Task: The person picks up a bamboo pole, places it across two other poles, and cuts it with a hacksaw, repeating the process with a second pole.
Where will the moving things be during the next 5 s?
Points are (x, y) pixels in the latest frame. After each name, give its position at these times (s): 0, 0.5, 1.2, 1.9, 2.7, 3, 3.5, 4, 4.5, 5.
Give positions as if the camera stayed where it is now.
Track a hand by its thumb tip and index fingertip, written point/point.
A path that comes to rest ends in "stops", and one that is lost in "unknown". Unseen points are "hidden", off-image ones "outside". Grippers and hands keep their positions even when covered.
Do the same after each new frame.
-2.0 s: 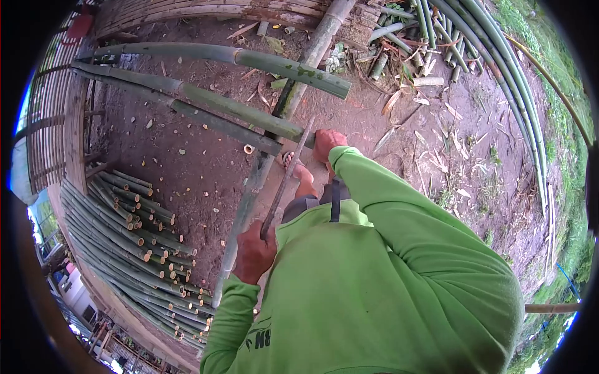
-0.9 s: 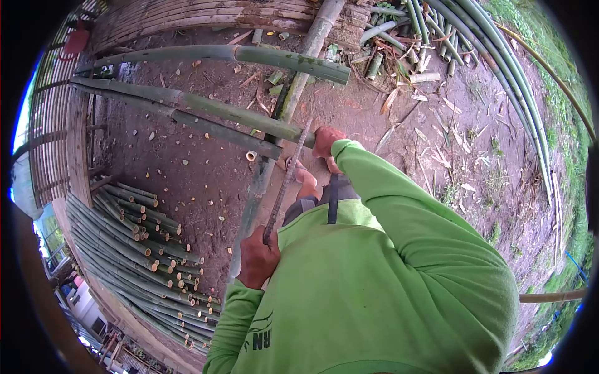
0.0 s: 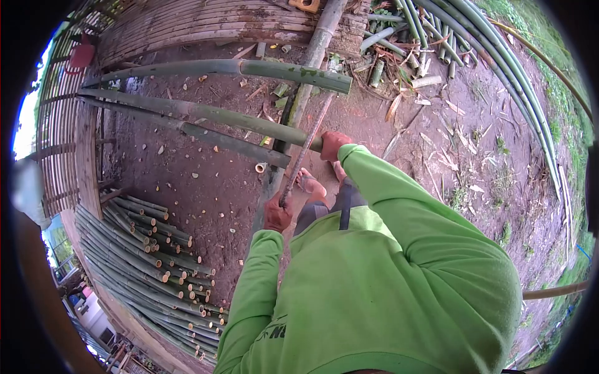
hacksaw with orange blade: (307, 148) (300, 171) (308, 156) (312, 139) (316, 134) (316, 133) (316, 132) (315, 144) (297, 181) (318, 140)
green bamboo pole with dark marks: (197, 110) (202, 110) (202, 108) (204, 104) (205, 101) (203, 102) (205, 100) (204, 110) (202, 111) (204, 117)
left hand: (289, 195)/(286, 200) (286, 218)/(282, 224) (295, 202)/(289, 209) (300, 178)/(295, 184) (301, 170)/(297, 173) (300, 176)/(295, 179) (305, 166)/(298, 173) (303, 177)/(294, 186) (279, 232)/(273, 237) (309, 165)/(303, 171)
right hand: (325, 154)/(327, 146) (328, 155)/(328, 148) (331, 149)/(331, 143) (330, 153)/(329, 144) (331, 153)/(330, 144) (331, 144)/(331, 138) (333, 143)/(333, 137) (328, 155)/(329, 151) (329, 157)/(328, 151) (320, 166)/(327, 159)

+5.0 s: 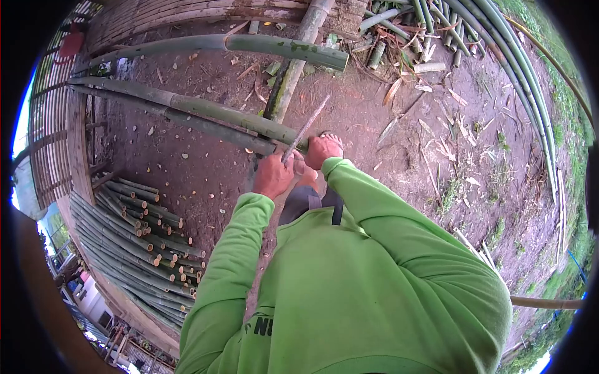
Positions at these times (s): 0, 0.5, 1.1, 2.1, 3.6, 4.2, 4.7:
hacksaw with orange blade: (305, 129) (314, 124) (289, 165) (320, 126) outside stops
thick green bamboo pole: (221, 42) (221, 42) (221, 42) (221, 42) (210, 43) (221, 57) (199, 75)
left hand: (293, 157)/(287, 163) (290, 164)/(284, 167) (271, 207)/(263, 212) (296, 190)/(288, 199) (280, 206)/(275, 207) (290, 124)/(286, 125) (298, 84)/(311, 86)

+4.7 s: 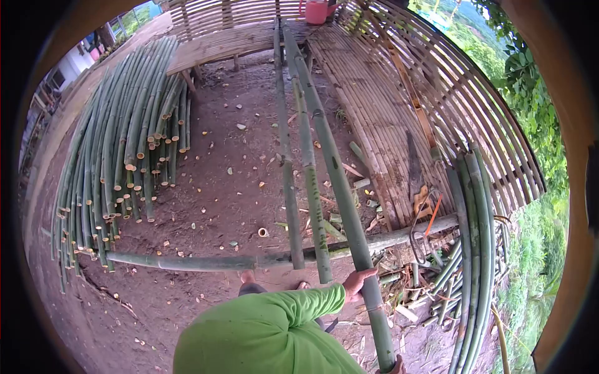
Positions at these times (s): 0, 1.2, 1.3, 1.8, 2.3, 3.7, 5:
green bamboo pole with dark marks: (311, 176) (311, 176) (311, 176) (311, 176) (307, 135) (161, 148) hidden
thick green bamboo pole: (342, 192) (125, 152) (111, 142) hidden hidden hidden hidden
slim grey-green bamboo pole: (286, 168) (286, 168) (286, 168) (286, 168) (286, 168) (286, 168) (284, 147)
left hand: (375, 267)/(374, 272) (151, 215)/(150, 221) (123, 193)/(116, 197) (182, 253)/(175, 244) (247, 248)/(245, 244) (196, 174)/(200, 181) (205, 271)/(204, 265)
right hand: (381, 368)/(396, 355) (193, 248)/(195, 220) (218, 243)/(226, 218) (320, 249)/(347, 234) (312, 242)/(329, 227) (244, 266)/(252, 249) (284, 271)/(307, 249)

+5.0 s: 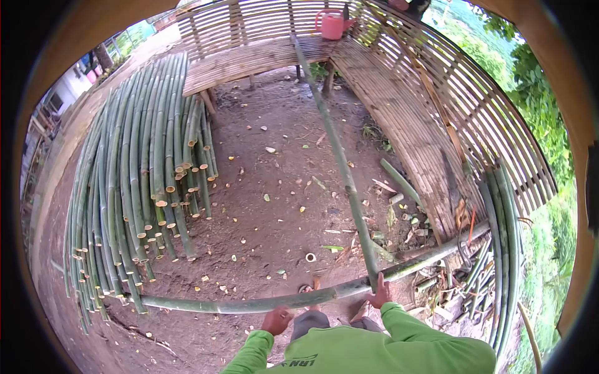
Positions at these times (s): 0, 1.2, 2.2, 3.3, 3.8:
slim grey-green bamboo pole: (347, 178) (381, 173) stops
long dark green bamboo pole: (514, 238) (514, 238) (511, 298) (461, 343) (457, 314)
left hand: (290, 314)/(285, 307) (401, 280)/(397, 275) (468, 292)/(465, 288) (467, 263)/(463, 263) (459, 291)/(453, 289)
right hand: (365, 297)/(382, 273) (443, 342)/(447, 343) (515, 279)/(518, 275) (469, 347)/(483, 329) (467, 329)/(472, 316)

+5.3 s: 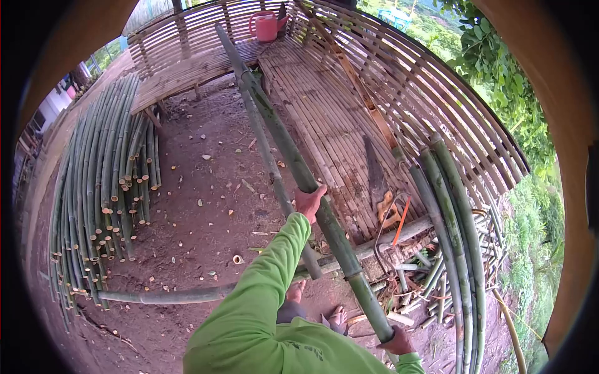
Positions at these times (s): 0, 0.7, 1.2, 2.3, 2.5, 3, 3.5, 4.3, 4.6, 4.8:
hacksaw with orange blade: (390, 232) (390, 232) (390, 232) (391, 226) (383, 225) (310, 269) (306, 287) (302, 291) (313, 290) (300, 295)
long dark green bamboo pole: (367, 299) (337, 274) (332, 262) (352, 313) (345, 303) (332, 296) (329, 292) (322, 274) stops
left hand: (326, 187)/(311, 188) (301, 175)/(288, 166) (319, 235)/(321, 216) (384, 248)/(383, 253) (366, 240)/(364, 245) (271, 296)/(263, 299) (268, 305)/(261, 304) (265, 310)/(259, 308) (278, 309)/(272, 307) (257, 315)/(253, 312)
right hand: (376, 345)/(387, 329) (342, 320)/(355, 310) (334, 295)/(346, 288) (347, 321)/(357, 312) (346, 322)/(356, 312) (333, 322)/(347, 314) (324, 306)/(340, 303) (327, 279)/(331, 287) stops

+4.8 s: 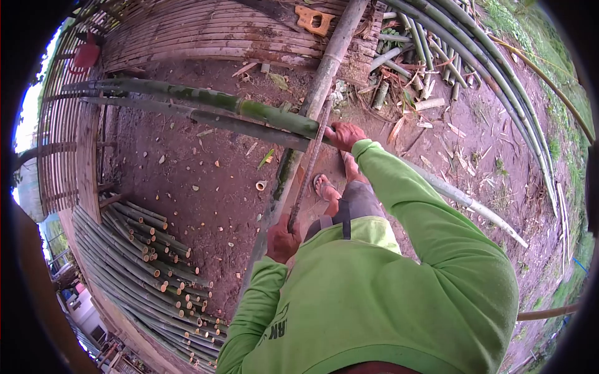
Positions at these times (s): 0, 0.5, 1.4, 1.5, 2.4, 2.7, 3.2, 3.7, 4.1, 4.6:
hacksaw with orange blade: (311, 164) (321, 187) (368, 147) (366, 163) (371, 140) (365, 167) (364, 136) (371, 165) (365, 137) (368, 132)
long dark green bamboo pole: (312, 129) (325, 140) (334, 153) (333, 154) (335, 152) (333, 151) (334, 146) (334, 146) (331, 145) (336, 141)
left hand: (297, 222)/(291, 223) (304, 235)/(296, 239) (347, 189)/(341, 194) (345, 213)/(338, 214) (354, 181)/(345, 183) (349, 221)/(341, 216) (347, 182)/(340, 184) (353, 217)/(345, 216) (343, 183)/(336, 184) (348, 175)/(341, 177)
right hand: (323, 128)/(336, 132) (348, 160)/(350, 147) (353, 168)/(352, 158) (354, 166)/(353, 157) (352, 163)/(353, 150) (352, 169)/(353, 157) (350, 162)/(352, 153) (352, 162)/(353, 149) (354, 165)/(351, 153) (356, 161)/(354, 148)

